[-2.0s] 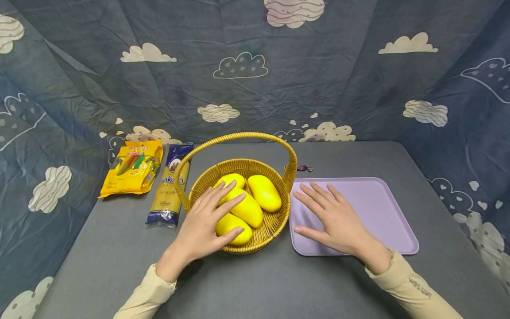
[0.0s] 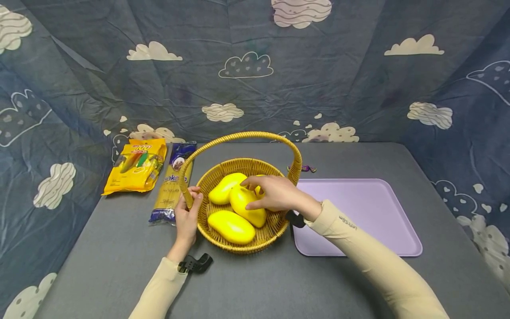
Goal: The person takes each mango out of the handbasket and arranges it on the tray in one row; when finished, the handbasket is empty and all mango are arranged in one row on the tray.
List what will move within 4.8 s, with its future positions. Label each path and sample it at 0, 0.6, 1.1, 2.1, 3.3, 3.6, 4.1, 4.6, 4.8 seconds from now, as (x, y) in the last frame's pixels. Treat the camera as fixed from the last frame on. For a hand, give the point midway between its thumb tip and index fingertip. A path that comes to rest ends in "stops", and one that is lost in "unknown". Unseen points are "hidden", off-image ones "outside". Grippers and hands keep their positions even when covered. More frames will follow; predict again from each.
yellow mango: (247, 206) (247, 207) (247, 210) (243, 204) (255, 196) (266, 195) (298, 193) (317, 193) (318, 196)
right hand: (252, 196) (248, 198) (244, 206) (241, 195) (255, 187) (271, 189) (306, 187) (325, 184) (325, 185)

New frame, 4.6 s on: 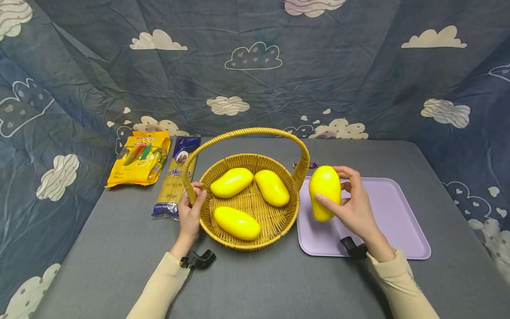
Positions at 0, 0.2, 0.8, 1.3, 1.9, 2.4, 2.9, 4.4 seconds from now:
yellow mango: (325, 193) (325, 196) (321, 204) stops
right hand: (333, 184) (333, 184) (326, 189) (323, 192) (323, 192) (327, 192) (334, 188) (263, 201)

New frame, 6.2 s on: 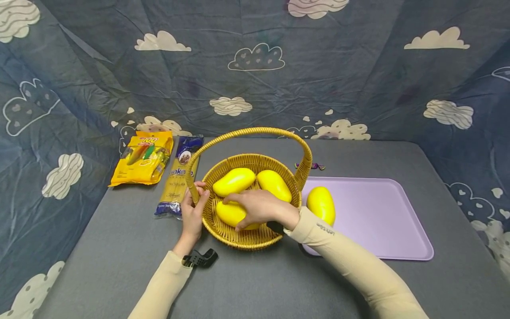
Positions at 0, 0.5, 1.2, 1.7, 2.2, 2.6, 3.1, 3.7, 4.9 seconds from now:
yellow mango: (237, 216) (239, 213) (243, 209) (245, 201) (248, 192) (253, 188) (263, 182) (277, 187) (347, 188)
right hand: (238, 215) (241, 212) (246, 206) (248, 197) (252, 190) (257, 184) (270, 181) (288, 188) (359, 188)

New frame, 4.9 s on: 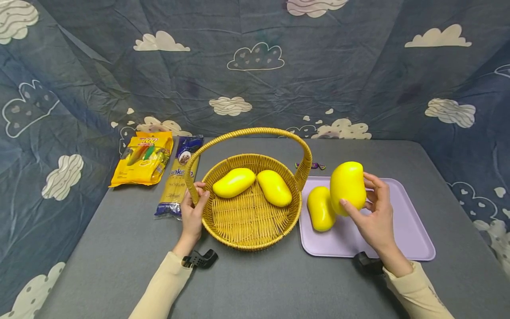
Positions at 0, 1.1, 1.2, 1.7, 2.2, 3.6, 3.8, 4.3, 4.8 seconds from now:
yellow mango: (347, 188) (351, 203) (351, 204) (350, 208) stops
right hand: (360, 188) (363, 197) (363, 198) (362, 201) (362, 203) (359, 194) (349, 193) (319, 191) (290, 191)

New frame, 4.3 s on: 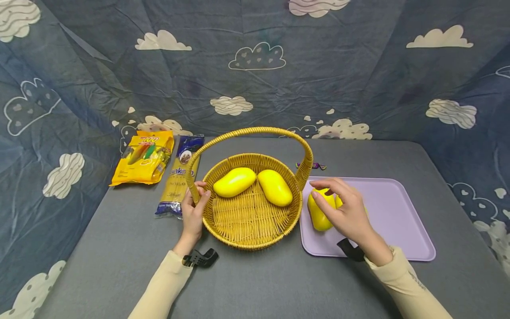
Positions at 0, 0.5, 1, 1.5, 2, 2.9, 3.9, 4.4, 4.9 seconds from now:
right hand: (320, 191) (291, 191) (274, 183) (269, 182) (272, 184) (274, 185) (273, 186) (269, 188) (267, 188)

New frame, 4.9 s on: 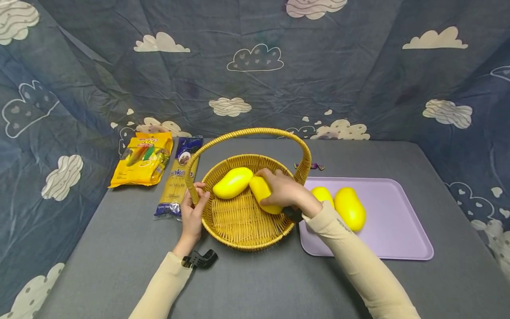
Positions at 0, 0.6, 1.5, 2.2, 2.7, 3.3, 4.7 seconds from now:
yellow mango: (266, 195) (265, 192) (276, 192) (314, 191) (354, 188) (384, 190) (380, 208)
right hand: (266, 188) (265, 184) (281, 189) (326, 192) (364, 187) (396, 187) (387, 200)

